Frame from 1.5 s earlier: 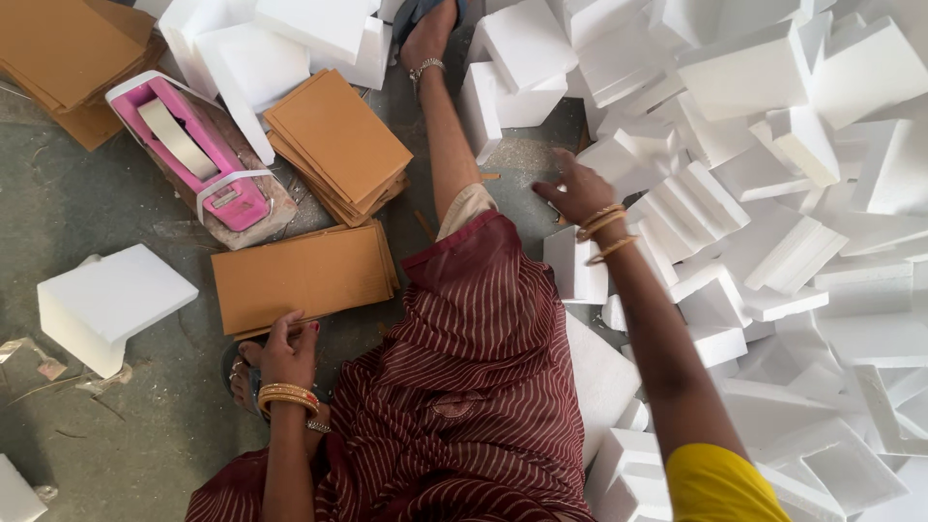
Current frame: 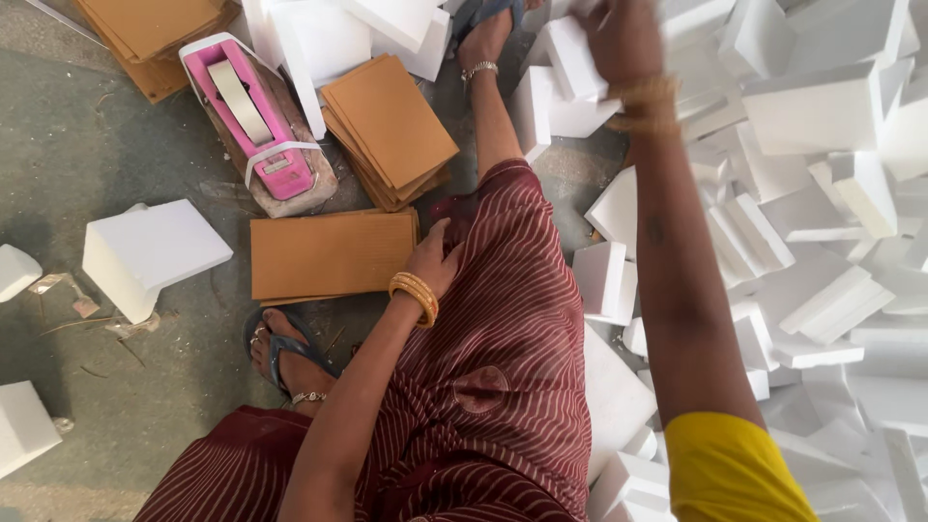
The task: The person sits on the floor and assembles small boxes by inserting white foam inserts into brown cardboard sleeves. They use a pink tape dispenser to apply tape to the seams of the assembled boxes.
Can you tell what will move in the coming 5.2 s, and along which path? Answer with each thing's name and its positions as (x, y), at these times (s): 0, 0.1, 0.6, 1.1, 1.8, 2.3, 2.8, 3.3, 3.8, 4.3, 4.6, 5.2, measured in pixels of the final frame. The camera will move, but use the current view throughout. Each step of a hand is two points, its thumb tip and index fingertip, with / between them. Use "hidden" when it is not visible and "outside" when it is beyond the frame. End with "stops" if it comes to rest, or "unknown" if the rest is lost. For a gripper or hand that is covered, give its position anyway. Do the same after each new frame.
white foam corner piece: (571, 58) (571, 58) (571, 58) (571, 58) (571, 58) (571, 58) (561, 25) (520, 53) (518, 50) (384, 138) (278, 310) (296, 284)
long brown cardboard sheet: (332, 255) (332, 255) (332, 255) (332, 255) (332, 255) (332, 255) (332, 255) (332, 255) (331, 260) (325, 273) (292, 283) (303, 277)
left hand: (464, 242)/(446, 217) (465, 236)/(452, 224) (442, 146)/(435, 140) (470, 235)/(467, 233) (462, 214)/(506, 217) (457, 230)/(458, 238) (399, 278)/(395, 265) (298, 284)/(280, 275) (294, 295)/(252, 274) (301, 298)/(245, 282) (301, 298)/(253, 288) (362, 284)/(333, 273)
right hand: (596, 1)/(603, 1) (535, 117)/(548, 95) (516, 56)/(517, 58) (551, 195)/(533, 197) (561, 222)/(547, 223) (559, 171)/(564, 176) (607, 18)/(608, 27) (589, 89)/(591, 47) (499, 126)/(532, 90) (494, 87)/(514, 57) (358, 233)/(367, 204) (332, 244)/(338, 217)

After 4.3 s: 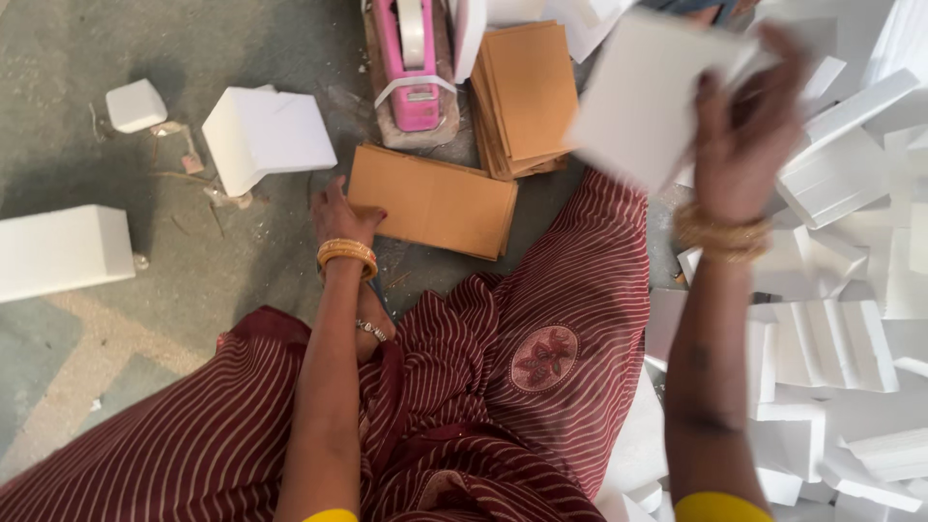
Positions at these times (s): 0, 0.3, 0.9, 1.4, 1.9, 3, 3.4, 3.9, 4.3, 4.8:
white foam corner piece: (652, 101) (458, 221) (449, 208) (453, 219) (446, 186) (464, 177) (461, 180) (415, 222) (415, 219) (462, 149)
long brown cardboard sheet: (431, 202) (396, 200) (419, 199) (425, 186) (432, 171) hidden hidden hidden hidden hidden
short brown cardboard sheet: (531, 90) (531, 90) (531, 90) (531, 90) (531, 90) (541, 73) (556, 85) (458, 184) (458, 180) (463, 198)
left hand: (382, 214)/(338, 177) (383, 214)/(344, 186) (455, 226)/(426, 203) (415, 229)/(394, 200) (404, 222)/(376, 204) (430, 164)/(433, 134) (430, 158)/(436, 133) (441, 160)/(443, 133) (419, 205)/(445, 131) (437, 175)/(431, 147)
right hand: (707, 85)/(744, 62) (484, 177)/(504, 152) (449, 176)/(463, 151) (478, 200)/(503, 149) (469, 216)/(489, 169) (512, 129)/(576, 69) (517, 144)/(581, 89) (427, 249)/(474, 189) (429, 240)/(476, 183) (429, 222)/(460, 176)

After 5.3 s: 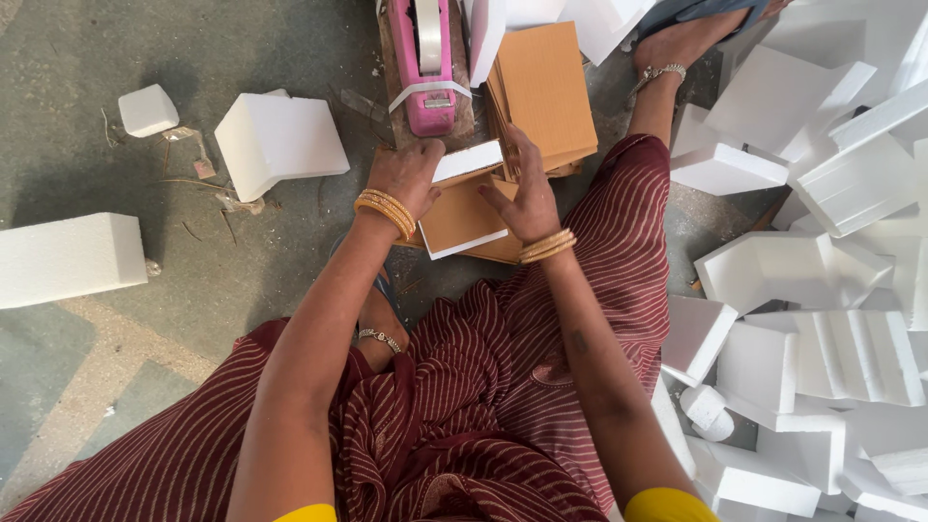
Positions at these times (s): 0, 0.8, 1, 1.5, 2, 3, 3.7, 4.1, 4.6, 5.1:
white foam corner piece: (464, 164) (456, 168) (454, 164) (434, 174) (445, 166) (438, 169) (453, 163) (455, 169) (452, 183) (452, 190)
long brown cardboard sheet: hidden (453, 153) (453, 147) (432, 157) hidden hidden hidden hidden hidden hidden
short brown cardboard sheet: (463, 212) (461, 213) (460, 210) (442, 223) (440, 218) (437, 217) (429, 214) (439, 221) (441, 221) (439, 229)
left hand: (438, 192)/(433, 157) (451, 190)/(420, 160) (449, 190)/(415, 157) (431, 199)/(402, 168) (421, 184)/(409, 158) (425, 186)/(414, 156) (430, 187)/(420, 155) (421, 188)/(420, 155) (413, 199)/(419, 169) (419, 198)/(422, 172)
right hand: (480, 188)/(508, 133) (465, 185)/(489, 144) (463, 184)/(487, 147) (448, 192)/(471, 159) (441, 187)/(466, 154) (462, 165)/(461, 166) (454, 187)/(464, 196) (457, 199)/(485, 173) (456, 132)/(465, 94) (450, 150)/(466, 95)

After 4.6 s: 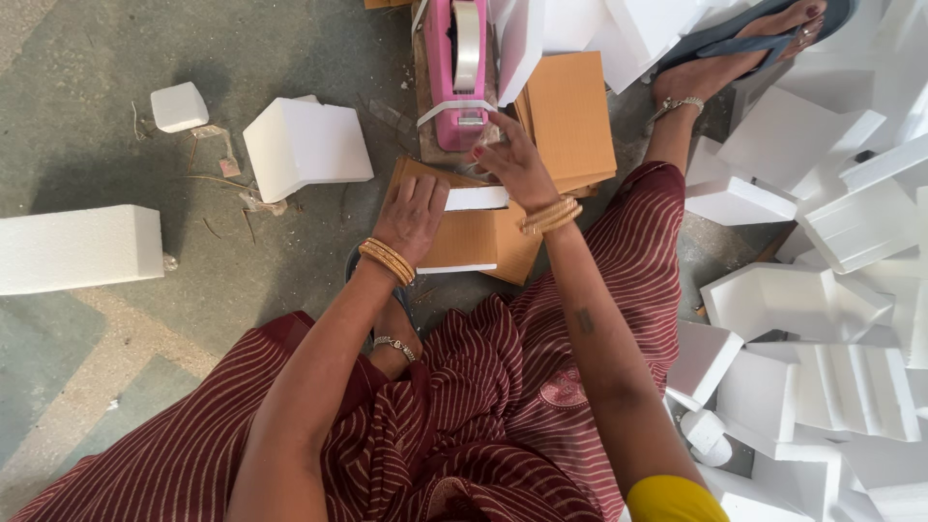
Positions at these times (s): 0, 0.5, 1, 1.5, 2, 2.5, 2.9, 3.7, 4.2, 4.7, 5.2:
white foam corner piece: (473, 200) (472, 207) (482, 229) (478, 222) (457, 199) (472, 198) (468, 184) (489, 192) (475, 184) stops
short brown cardboard sheet: (464, 239) (463, 249) (468, 258) (466, 256) (464, 239) (453, 235) (470, 237) (477, 239) (466, 234) (464, 229) (456, 228)
left hand: (433, 214)/(442, 184) (438, 213)/(444, 187) (443, 225)/(450, 197) (438, 225)/(448, 196) (421, 232)/(392, 207) (472, 251)/(463, 244) (492, 285)/(489, 286) (471, 209)/(468, 172) (448, 199)/(444, 159) (448, 197)/(438, 175) (445, 189)/(443, 169)
right hand: (480, 151)/(490, 114) (470, 166)/(488, 113) (471, 197)/(473, 177) (517, 210)/(519, 200) (499, 256)/(509, 230) (497, 244)/(492, 186) (495, 210)/(490, 171) (485, 210)/(498, 180) (477, 203)/(495, 176) (515, 135)/(506, 115) (480, 219)/(479, 217)

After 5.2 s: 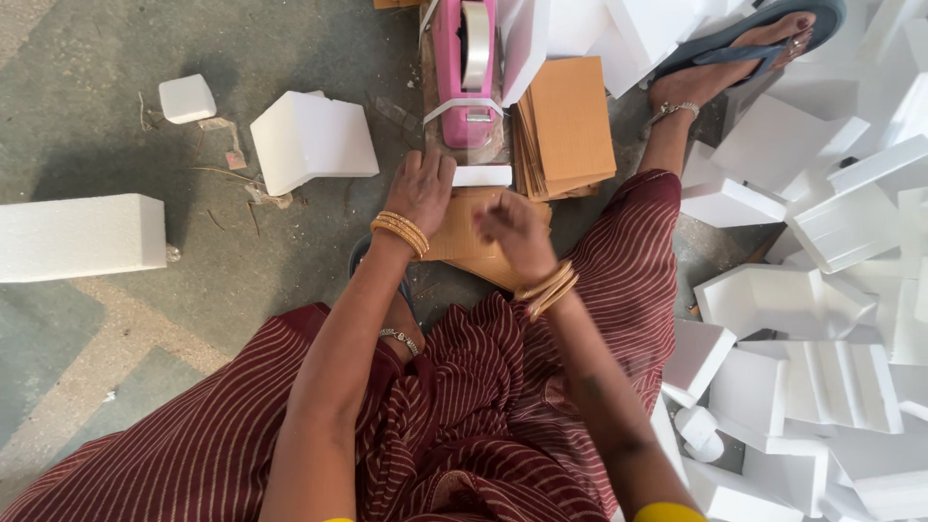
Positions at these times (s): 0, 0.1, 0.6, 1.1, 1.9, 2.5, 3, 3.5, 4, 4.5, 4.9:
white foam corner piece: (478, 177) (478, 177) (480, 176) (478, 187) (484, 188) (484, 226) (465, 218) (458, 197) (483, 193) (470, 170) (485, 157)
long brown cardboard sheet: hidden hidden hidden hidden hidden (482, 208) (463, 202) hidden hidden hidden hidden
short brown cardboard sheet: (458, 225) (455, 226) (460, 231) (463, 230) (471, 230) (470, 256) (465, 255) (474, 240) (472, 230) (476, 214) (475, 191)
left hand: (448, 187)/(446, 167) (454, 192)/(447, 167) (449, 189)/(449, 170) (438, 194)/(447, 173) (446, 196)/(454, 174) (449, 224)/(457, 200) (437, 224)/(433, 198) (460, 264)/(416, 198) (459, 203)/(453, 160) (456, 187)/(441, 151) (461, 171)/(451, 138)
right hand: (482, 216)/(481, 214) (477, 226)/(476, 225) (469, 197)/(503, 199) (509, 198)/(505, 180) (474, 133)/(491, 87) (473, 203)/(500, 141) (509, 203)/(521, 178) (502, 222)/(508, 188) (505, 182)/(503, 161) (497, 154)/(499, 154) (476, 202)/(479, 200)

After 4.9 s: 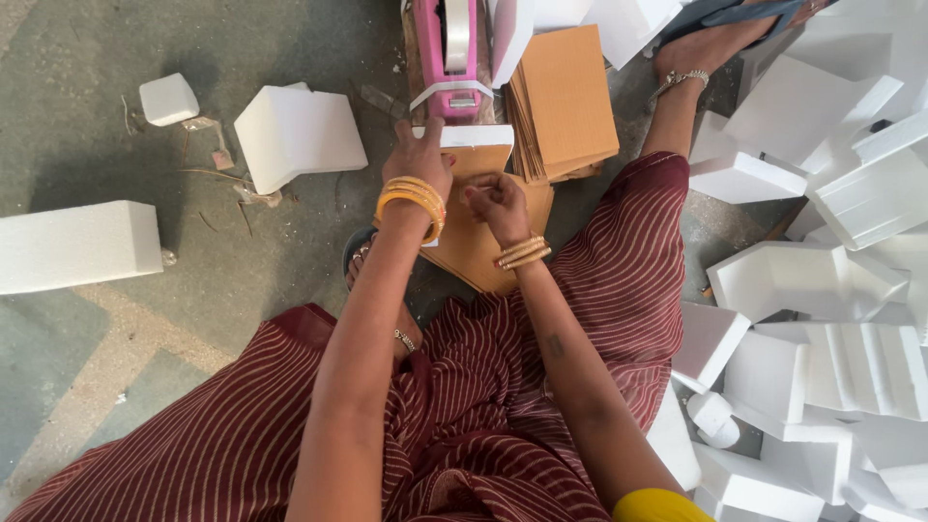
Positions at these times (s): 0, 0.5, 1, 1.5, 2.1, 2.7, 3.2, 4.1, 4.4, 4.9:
white foam corner piece: (473, 138) (468, 155) (465, 196) (463, 195) (463, 222) (466, 250) (431, 188) (614, 400) hidden hidden
long brown cardboard sheet: hidden hidden hidden hidden (468, 205) (458, 220) hidden hidden hidden hidden
short brown cardboard sheet: (464, 174) (461, 196) (463, 231) (464, 228) (465, 254) (453, 241) (442, 229) (615, 398) hidden hidden
left hand: (449, 154)/(436, 120) (441, 173)/(439, 133) (439, 208)/(433, 173) (439, 208)/(437, 176) (444, 226)/(438, 196) (433, 244)/(442, 221) (406, 218)/(384, 194) (455, 248)/(448, 229) stops
right hand: (469, 186)/(473, 183) (462, 180)/(490, 150) (492, 141)/(497, 100) (457, 129)/(479, 73) (461, 162)/(484, 101) (464, 196)/(477, 151) (524, 198)/(527, 175) (688, 312)/(686, 271) outside outside

